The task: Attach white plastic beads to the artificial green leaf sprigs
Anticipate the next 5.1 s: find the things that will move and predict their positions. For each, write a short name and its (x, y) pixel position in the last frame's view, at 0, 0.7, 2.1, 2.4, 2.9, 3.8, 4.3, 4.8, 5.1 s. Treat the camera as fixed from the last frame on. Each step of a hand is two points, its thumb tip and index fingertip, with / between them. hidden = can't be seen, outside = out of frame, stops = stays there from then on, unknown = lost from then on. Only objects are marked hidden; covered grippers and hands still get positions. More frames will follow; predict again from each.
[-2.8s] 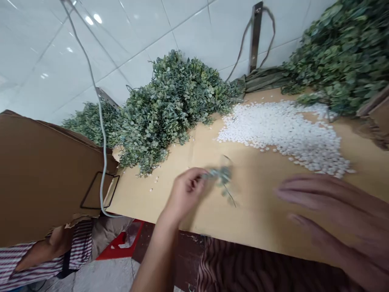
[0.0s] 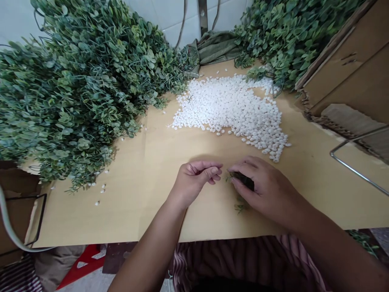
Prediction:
green leaf sprig: (239, 190) (237, 191) (238, 192) (238, 192) (234, 194) (233, 186) (232, 192) (231, 185) (237, 187)
white plastic bead: hidden (220, 171) (222, 172) (223, 172) (226, 170) (232, 167) (238, 200) (245, 194) (241, 208)
left hand: (223, 169)/(221, 167) (224, 173)/(218, 167) (229, 176)/(220, 170) (229, 176)/(221, 170) (231, 177)/(221, 172) (229, 170)/(225, 160) (240, 175)/(226, 172) (238, 168)/(226, 167) (222, 149)/(215, 148)
right hand: (236, 175)/(229, 176) (233, 172)/(228, 172) (234, 172)/(233, 178) (233, 172)/(232, 178) (233, 175)/(232, 180) (237, 169)/(236, 173) (252, 182)/(247, 197) (231, 171)/(227, 172) (236, 168)/(237, 178)

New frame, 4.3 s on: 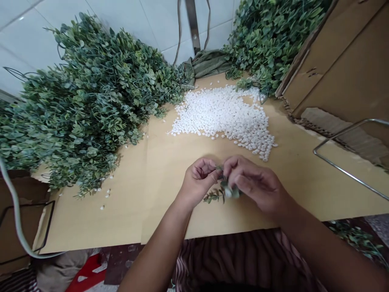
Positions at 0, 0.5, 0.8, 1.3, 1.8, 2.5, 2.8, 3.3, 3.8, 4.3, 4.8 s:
green leaf sprig: (222, 187) (223, 182) (229, 183) (230, 182) (230, 183) (229, 183) (228, 182) (230, 182) (231, 184) (231, 187) (230, 187)
white plastic bead: (228, 193) (235, 189) (233, 202) (232, 200) (228, 203) (226, 201) (226, 200) (228, 199) (228, 200) stops
white plastic bead: hidden hidden hidden hidden (215, 150) (217, 156) (222, 159) (226, 160) hidden hidden hidden
left hand: (229, 171)/(218, 170) (227, 166)/(218, 166) (215, 151)/(210, 151) (199, 134)/(201, 133) (217, 151)/(214, 150) (222, 156)/(219, 152) (228, 162)/(224, 157) (230, 164)/(226, 158) (229, 164)/(226, 158) (231, 165)/(229, 163) (230, 164)/(229, 159)
right hand: (237, 176)/(235, 190) (223, 170)/(220, 171) (228, 166)/(229, 176) (228, 164)/(227, 173) (230, 164)/(227, 172) (229, 163)/(224, 168) (229, 163)/(224, 168) (233, 163)/(231, 171) (233, 164)/(229, 172) (232, 166)/(232, 177) (231, 164)/(229, 172)

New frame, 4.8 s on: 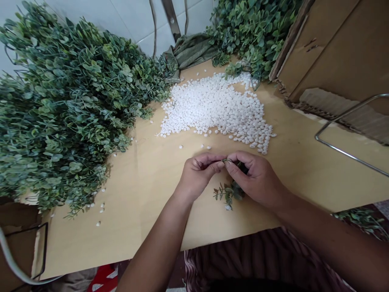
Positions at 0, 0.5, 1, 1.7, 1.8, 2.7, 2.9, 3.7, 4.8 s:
green leaf sprig: (229, 190) (234, 187) (229, 197) (236, 198) (238, 198) (237, 195) stops
white plastic bead: hidden (236, 175) (228, 187) (215, 204) (216, 201) (215, 200) (215, 200) (213, 197) (213, 196)
white plastic bead: (181, 147) (181, 147) (181, 147) (185, 148) (195, 157) (216, 165) (216, 165) hidden hidden
left hand: (226, 164)/(225, 159) (215, 191)/(217, 194) (214, 177)/(216, 174) (187, 151)/(189, 149) (198, 157)/(197, 154) (221, 169)/(216, 162) (223, 169)/(217, 163) stops
right hand: (227, 164)/(226, 172) (238, 161)/(238, 183) (218, 181)/(212, 178) (223, 169)/(228, 181) (225, 167)/(225, 177) (224, 167)/(228, 179) (225, 167)/(230, 179) stops

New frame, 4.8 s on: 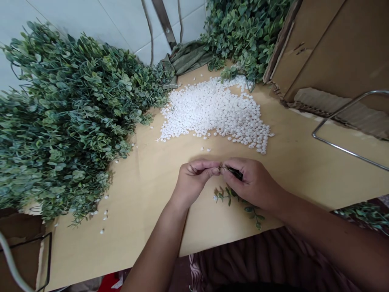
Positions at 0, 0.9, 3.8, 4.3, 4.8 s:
green leaf sprig with looped stem: hidden hidden (142, 118) (130, 115) (183, 149)
left hand: (223, 170)/(220, 167) (223, 167)/(220, 167) (150, 122)/(143, 115) (118, 112)/(120, 111) (166, 149)/(165, 139)

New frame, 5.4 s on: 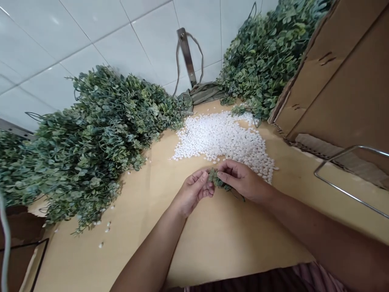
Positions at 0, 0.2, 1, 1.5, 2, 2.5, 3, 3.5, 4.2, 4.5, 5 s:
left hand: (212, 174)/(215, 173) (218, 180)/(216, 177) (215, 178)/(206, 184) (216, 179)/(206, 175) (202, 161)/(205, 159) (209, 161)/(206, 163) (216, 171)/(215, 169) (217, 174)/(213, 174) stops
right hand: (215, 174)/(220, 177) (218, 171)/(223, 176) (218, 172)/(226, 176) (216, 181)/(216, 182) (219, 173)/(225, 183) (219, 173)/(225, 183) (218, 174)/(219, 183) stops

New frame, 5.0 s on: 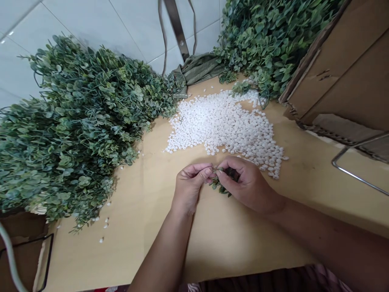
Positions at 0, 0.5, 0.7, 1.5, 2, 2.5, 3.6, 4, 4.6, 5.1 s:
white plastic bead: hidden (213, 167) (213, 166) (214, 166) (214, 168) (213, 168) (227, 183) hidden hidden hidden
left hand: (216, 169)/(210, 166) (219, 168)/(214, 165) (218, 168)/(213, 166) (218, 169)/(213, 167) (220, 169)/(214, 169) (219, 171)/(213, 170) (216, 177)/(213, 175) (216, 177)/(214, 177) (214, 173)/(214, 172) (208, 167)/(213, 167)
right hand: (218, 172)/(220, 181) (221, 170)/(225, 179) (221, 170)/(226, 179) (222, 170)/(226, 179) (220, 171)/(219, 179) (220, 172)/(219, 180) (227, 163)/(234, 182) (217, 185)/(215, 181) (218, 179)/(219, 184) (221, 177)/(227, 186)

